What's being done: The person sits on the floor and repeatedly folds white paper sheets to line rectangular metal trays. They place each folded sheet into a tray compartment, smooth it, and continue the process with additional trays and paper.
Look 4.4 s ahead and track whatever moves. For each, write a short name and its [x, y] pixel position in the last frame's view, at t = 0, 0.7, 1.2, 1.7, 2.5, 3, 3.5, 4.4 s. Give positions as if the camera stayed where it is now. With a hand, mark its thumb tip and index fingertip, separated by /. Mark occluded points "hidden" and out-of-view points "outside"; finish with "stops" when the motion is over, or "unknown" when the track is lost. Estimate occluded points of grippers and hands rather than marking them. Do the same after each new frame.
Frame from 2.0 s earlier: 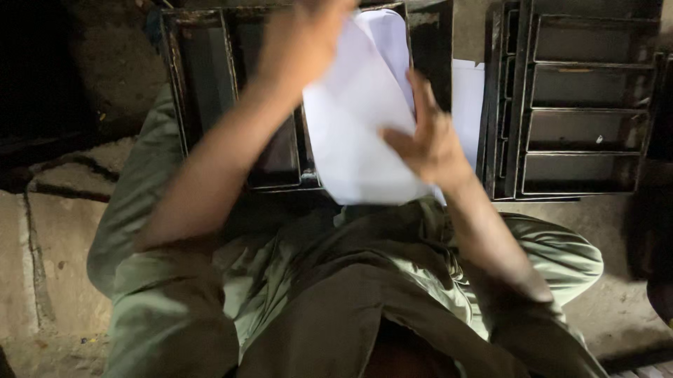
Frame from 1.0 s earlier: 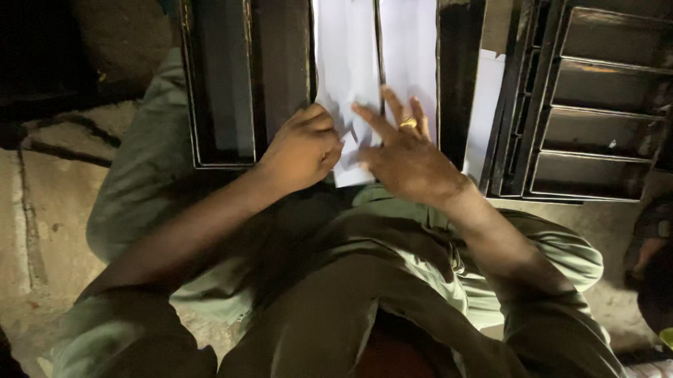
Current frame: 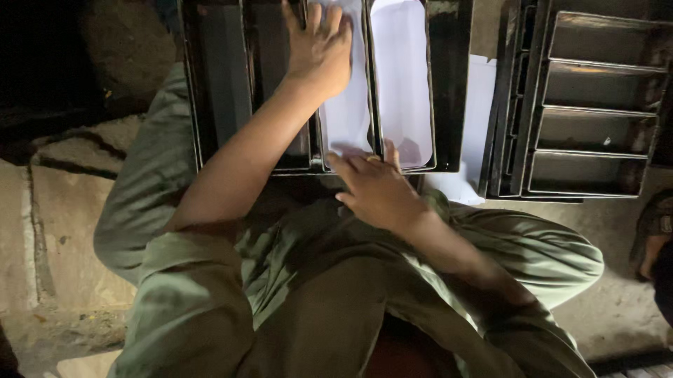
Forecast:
white paper sheet: [476, 126] [476, 126] [483, 116] [483, 120] [488, 126] [517, 106] [321, 119] [277, 128]
left hand: [343, 56]/[343, 28] [344, 178]/[331, 155] [228, 104]/[180, 82] [244, 127]/[194, 105] [241, 129]/[202, 106] [311, 134]/[303, 102] [315, 50]/[324, 41] [308, 49]/[300, 44]
right hand: [337, 197]/[327, 154] [478, 118]/[472, 114] [437, 136]/[447, 130] [450, 133]/[456, 136] [422, 144]/[434, 127] [492, 127]/[488, 123] [372, 96]/[396, 61] [360, 63]/[343, 46]

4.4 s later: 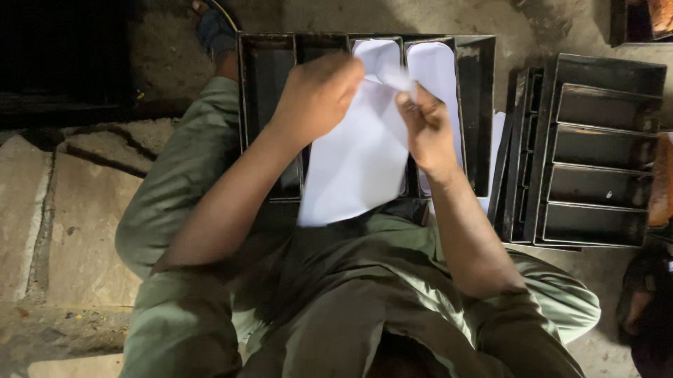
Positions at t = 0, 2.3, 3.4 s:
white paper sheet: [355, 147] hidden [319, 115]
right hand: [400, 100]/[386, 82] [374, 220]/[374, 177] [331, 211]/[339, 196]

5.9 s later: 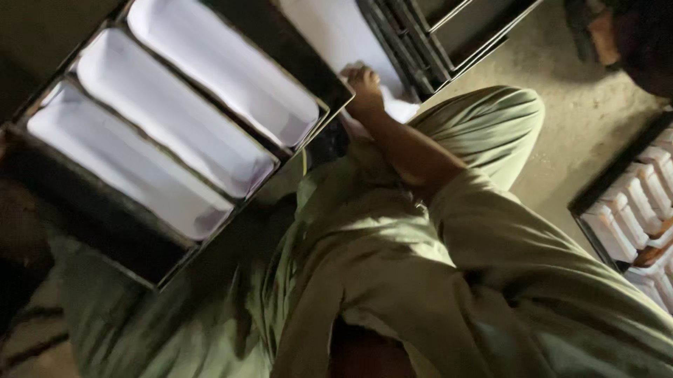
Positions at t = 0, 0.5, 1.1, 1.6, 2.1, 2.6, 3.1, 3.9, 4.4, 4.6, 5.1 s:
white paper sheet: [347, 47] [349, 54] [200, 40] [118, 204] [123, 248] [70, 239] [102, 215] [29, 231] [68, 222] [74, 222] [73, 221]
right hand: [329, 83]/[338, 65] [341, 94]/[343, 90] [262, 128]/[244, 110] [100, 130]/[89, 112] [92, 130]/[73, 118] [146, 264]/[88, 199] [188, 258]/[169, 255] [176, 287]/[149, 243] [188, 287]/[139, 272] [191, 289]/[137, 275] [189, 231]/[159, 200]

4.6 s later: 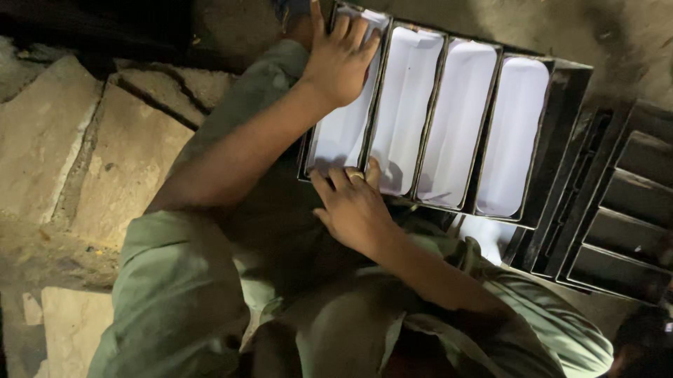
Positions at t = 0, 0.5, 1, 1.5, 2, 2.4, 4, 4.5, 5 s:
white paper sheet: [345, 110] [368, 119] [368, 119] [368, 119] [368, 119] hidden hidden hidden hidden
metal tray with four loaf tins: [629, 208] [629, 208] [629, 208] [627, 220] [615, 202] [493, 153] [445, 139] [479, 132] [479, 132]
white paper sheet: hidden hidden [511, 254] [511, 254] [511, 254] [511, 254] [511, 254] [511, 254] [528, 203]
left hand: [362, 62]/[372, 33] [356, 68]/[357, 59] [340, 43]/[328, 4] [349, 29]/outside [419, 56]/[419, 29] [356, 66]/[348, 35] [311, 51]/[314, 39] [322, 95]/[320, 38] [468, 203]/[526, 169]
right hand: [319, 214]/[316, 172] [394, 197]/[420, 170] [606, 224]/[570, 206] [578, 235]/[575, 216] [591, 249]/[592, 234] [515, 244]/[499, 236] [397, 334]/[383, 304] [600, 244]/[594, 230] [478, 203]/[478, 194]

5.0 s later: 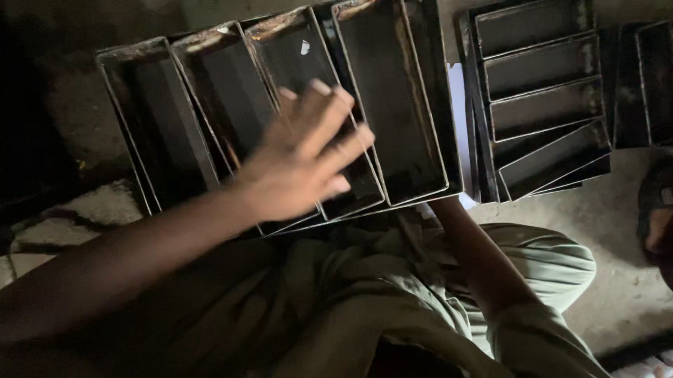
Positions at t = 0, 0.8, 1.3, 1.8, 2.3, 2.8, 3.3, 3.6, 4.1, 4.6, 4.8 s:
white paper sheet: [459, 131] [388, 122] [372, 126] [377, 139] [406, 127] [386, 114] [393, 108] [389, 94] [388, 98] [384, 115] [381, 117]
left hand: [345, 190]/[365, 132] [384, 68]/[383, 57] [352, 34]/[355, 19] [379, 56]/[387, 48] outside outside [377, 208]/[380, 196] [396, 176]/[378, 180] [382, 109]/[359, 100] [382, 72]/[370, 31] [371, 71]/[360, 33]
right hand: [411, 158]/[406, 149] [348, 220]/[359, 196] [426, 77]/[415, 58] [438, 76]/[420, 56] [433, 171]/[468, 98] [440, 222]/[439, 181] [455, 191]/[424, 190] [418, 211]/[413, 201] [395, 231]/[392, 190] [396, 223]/[386, 196] [391, 219]/[385, 192]

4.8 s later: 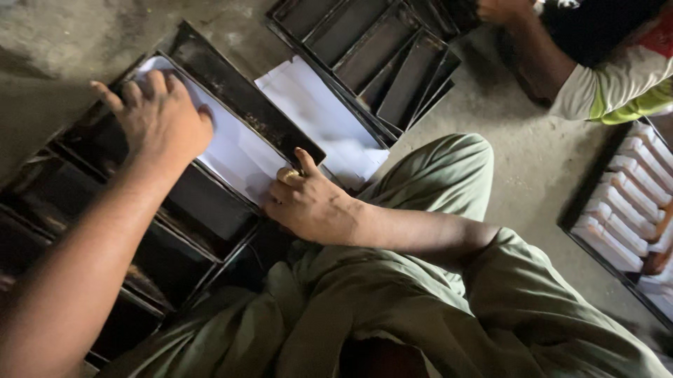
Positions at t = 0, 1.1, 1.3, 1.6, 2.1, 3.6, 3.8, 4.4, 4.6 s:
white paper sheet: [321, 118] [321, 118] [317, 113] [316, 112] [193, 166] [202, 218] [203, 228] [175, 216] [168, 213]
left hand: [199, 112]/[169, 90] [232, 173]/[216, 150] [228, 175]/[213, 154] [229, 172]/[213, 153] [159, 130]/[156, 122] [133, 125]/[125, 124] [151, 128]/[142, 115] unknown
right hand: [282, 214]/[262, 198] [301, 152]/[295, 131] [298, 154]/[295, 138] [316, 141]/[320, 140] [229, 221]/[216, 205] [176, 117]/[156, 107] [202, 140]/[187, 106] [278, 245]/[220, 212] [280, 213]/[225, 199]

